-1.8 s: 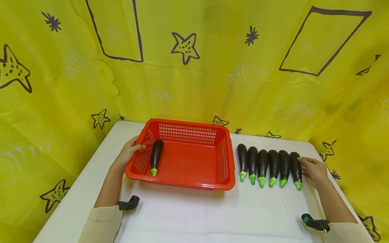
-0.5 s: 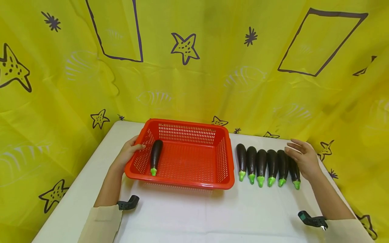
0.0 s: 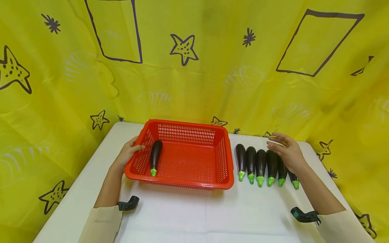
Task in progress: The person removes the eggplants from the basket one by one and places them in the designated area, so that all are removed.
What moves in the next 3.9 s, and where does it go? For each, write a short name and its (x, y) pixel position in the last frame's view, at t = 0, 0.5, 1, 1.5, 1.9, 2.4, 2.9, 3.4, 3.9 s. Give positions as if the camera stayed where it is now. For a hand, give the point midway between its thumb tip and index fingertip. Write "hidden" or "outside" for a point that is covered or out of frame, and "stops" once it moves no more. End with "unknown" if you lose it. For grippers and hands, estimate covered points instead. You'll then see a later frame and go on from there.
right hand: (275, 139) (253, 136) (238, 134) (226, 131) (217, 129) (206, 123) (195, 122) (188, 128) (180, 134)

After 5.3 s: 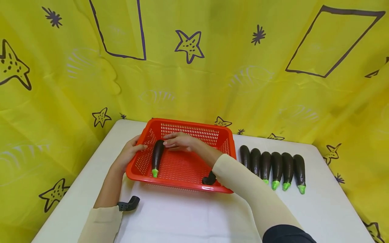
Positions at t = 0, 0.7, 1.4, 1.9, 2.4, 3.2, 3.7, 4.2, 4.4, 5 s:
dark purple eggplant with green stem: (157, 157) (155, 157) (156, 156) (156, 155) (158, 151) (170, 142) (182, 144) (196, 141) (202, 141) (221, 150)
right hand: (166, 141) (164, 144) (163, 143) (162, 143) (162, 137) (172, 128) (185, 130) (199, 127) (206, 126) (224, 134)

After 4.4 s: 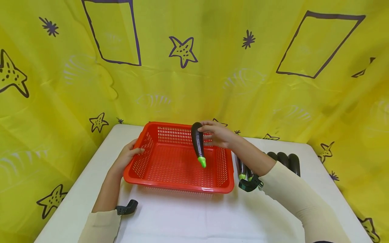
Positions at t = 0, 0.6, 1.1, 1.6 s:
dark purple eggplant with green stem: (198, 142) (215, 151) (232, 153) (250, 157)
right hand: (201, 128) (219, 135) (236, 137) (253, 140)

